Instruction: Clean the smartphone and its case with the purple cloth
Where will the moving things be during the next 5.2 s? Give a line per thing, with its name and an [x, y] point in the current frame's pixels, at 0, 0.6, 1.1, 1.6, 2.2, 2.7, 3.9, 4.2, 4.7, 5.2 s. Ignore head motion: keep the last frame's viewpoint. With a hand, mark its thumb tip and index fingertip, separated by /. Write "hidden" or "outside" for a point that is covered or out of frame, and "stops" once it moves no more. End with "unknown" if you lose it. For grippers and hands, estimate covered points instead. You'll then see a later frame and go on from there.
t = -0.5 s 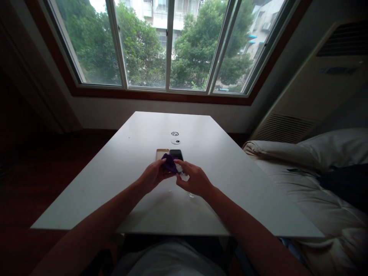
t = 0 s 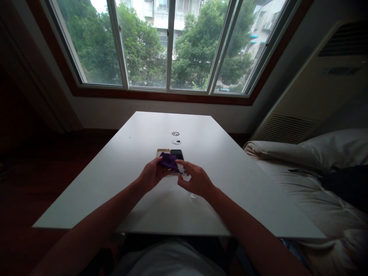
purple cloth: [168, 162] [170, 163] [170, 161] [162, 155] [165, 157] [162, 155] [151, 154] stops
clear spray bottle: [187, 179] [186, 180] [186, 179] [192, 173] [191, 175] [194, 170] [210, 157] stops
small clear bottle cap: hidden hidden [171, 190] hidden hidden hidden hidden [176, 172] [216, 143] [212, 146]
left hand: [164, 158]/[171, 157] [166, 157]/[176, 159] [162, 153]/[175, 156] [154, 149]/[165, 149] [157, 150]/[168, 151] [160, 153]/[164, 150] [151, 150]/[151, 149] stops
right hand: [181, 176]/[177, 161] [180, 178]/[176, 164] [181, 175]/[178, 162] [188, 168]/[188, 155] [186, 171]/[185, 159] [191, 164]/[194, 151] [167, 189]/[168, 179] [178, 175]/[176, 169] [216, 141]/[222, 136] [211, 146]/[212, 140]

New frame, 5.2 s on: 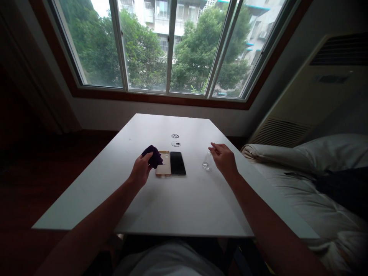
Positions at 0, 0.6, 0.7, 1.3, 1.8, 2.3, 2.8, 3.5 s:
purple cloth: [153, 156] [152, 157] [152, 157] [167, 158] [196, 154] [199, 152] [176, 155] [170, 157]
clear spray bottle: [208, 159] [213, 156] [213, 156] [216, 154] stops
beige phone case: [163, 165] [163, 165] [163, 165] [163, 165] [163, 165] [160, 156] [175, 166] [168, 161]
small clear bottle cap: [211, 149] [217, 145] [218, 146] stops
left hand: [153, 153]/[152, 152] [152, 154]/[152, 152] [153, 154]/[152, 152] [167, 155]/[169, 153] [165, 166]/[160, 162] [154, 157]/[154, 156] [172, 164]/[174, 158] [162, 154]/[167, 154]
right hand: [211, 148]/[211, 143] [217, 146]/[216, 141] [217, 146]/[218, 139] [173, 158]/[171, 157] [198, 150]/[198, 151] [200, 152]/[200, 147] [181, 164]/[174, 153] [180, 166]/[171, 157]

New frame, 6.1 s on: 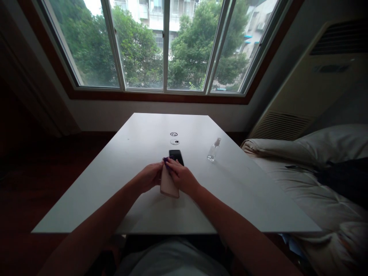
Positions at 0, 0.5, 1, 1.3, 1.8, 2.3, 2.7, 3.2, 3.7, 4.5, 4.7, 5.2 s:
purple cloth: [167, 162] [161, 164] [143, 178] [152, 168] [182, 157] [189, 155] [178, 164] [191, 150] [177, 163] [175, 164] [174, 164] [171, 164]
beige phone case: [169, 181] [158, 164] [148, 160] [159, 160] [157, 164] [159, 158] [156, 159] stops
left hand: [166, 161]/[171, 164] [153, 154]/[158, 154] [158, 158]/[157, 164] [153, 151]/[166, 161] [158, 159]/[153, 153] [169, 174]/[168, 163] [180, 166]/[179, 160] [169, 161]/[169, 157] [171, 163]/[172, 159] [174, 166]/[176, 161] [174, 165]/[175, 160] [164, 154]/[176, 155]
right hand: [171, 170]/[164, 161] [169, 176]/[159, 167] [152, 198]/[140, 191] [159, 183]/[150, 174] [193, 152]/[191, 151] [197, 147]/[195, 146] [180, 148]/[179, 147] [191, 143]/[191, 140] [183, 151]/[181, 150] [177, 159]/[183, 161] [176, 161]/[178, 162] [175, 158]/[172, 153]

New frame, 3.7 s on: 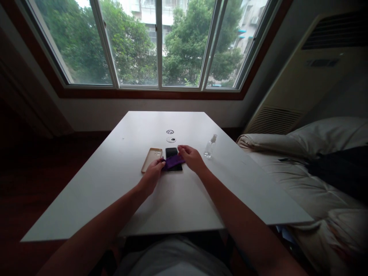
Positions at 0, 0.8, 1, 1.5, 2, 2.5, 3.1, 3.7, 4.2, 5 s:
purple cloth: [173, 162] [171, 162] [170, 163] [167, 163] [171, 155] [178, 157] [163, 165] [162, 166] [169, 156] [170, 157]
black smartphone: [173, 158] [173, 158] [174, 158] [167, 156] [168, 165] [168, 170] [163, 168] [163, 169] [163, 173] [157, 171]
left hand: [167, 162]/[167, 158] [170, 165]/[172, 160] [169, 164]/[171, 159] [159, 153]/[172, 154] [156, 153]/[173, 155] [160, 156]/[176, 161] [155, 157]/[170, 162] [152, 156]/[171, 161] [152, 154]/[170, 156] [148, 152]/[167, 158]
right hand: [179, 149]/[177, 149] [173, 157]/[179, 160] [172, 160]/[174, 161] [171, 157]/[167, 152] [182, 148]/[181, 143] [173, 156]/[173, 154] [164, 179]/[154, 170] [161, 186]/[151, 177] [166, 172]/[159, 161] [169, 164]/[166, 153]

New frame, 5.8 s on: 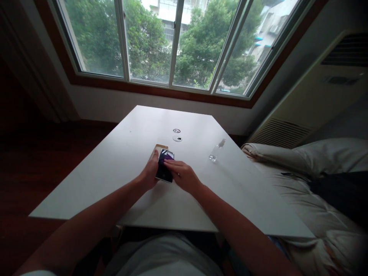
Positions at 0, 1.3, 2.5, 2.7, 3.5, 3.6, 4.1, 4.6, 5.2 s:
purple cloth: [167, 159] [179, 151] [167, 162] [168, 164] [167, 160] [164, 163] [161, 167] [176, 153] [162, 165]
black smartphone: [165, 166] [172, 171] [164, 160] [165, 162] [162, 159] [160, 158] [168, 156] [174, 167] [163, 155]
left hand: [158, 150]/[171, 157] [167, 154]/[183, 164] [153, 146]/[171, 154] [158, 147]/[172, 155] [154, 147]/[168, 152] [151, 147]/[166, 151] [156, 147]/[172, 152] [168, 152]/[183, 158] [148, 143]/[171, 149]
right hand: [171, 169]/[163, 163] [182, 158]/[178, 149] [170, 174]/[165, 166] [172, 174]/[166, 167] [171, 170]/[165, 163] [169, 173]/[162, 166] [164, 182]/[155, 174] [173, 170]/[173, 151] [165, 182]/[159, 167]

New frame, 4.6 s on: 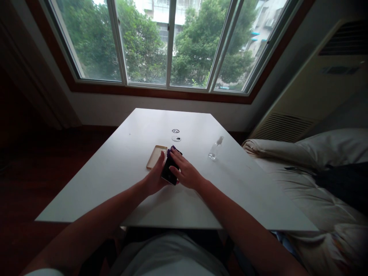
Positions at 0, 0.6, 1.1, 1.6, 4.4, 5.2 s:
purple cloth: [173, 153] [159, 165] [170, 156] [165, 158] [184, 151] [179, 152]
black smartphone: [171, 166] [160, 156] [165, 165] hidden [175, 168] [170, 162]
left hand: [164, 152]/[180, 157] [145, 145]/[168, 149] [157, 153]/[168, 157] unknown
right hand: [170, 169]/[169, 151] [163, 182]/[156, 167] [170, 167]/[168, 155] [165, 174]/[163, 156] [186, 152]/[184, 147] [181, 155]/[181, 148]

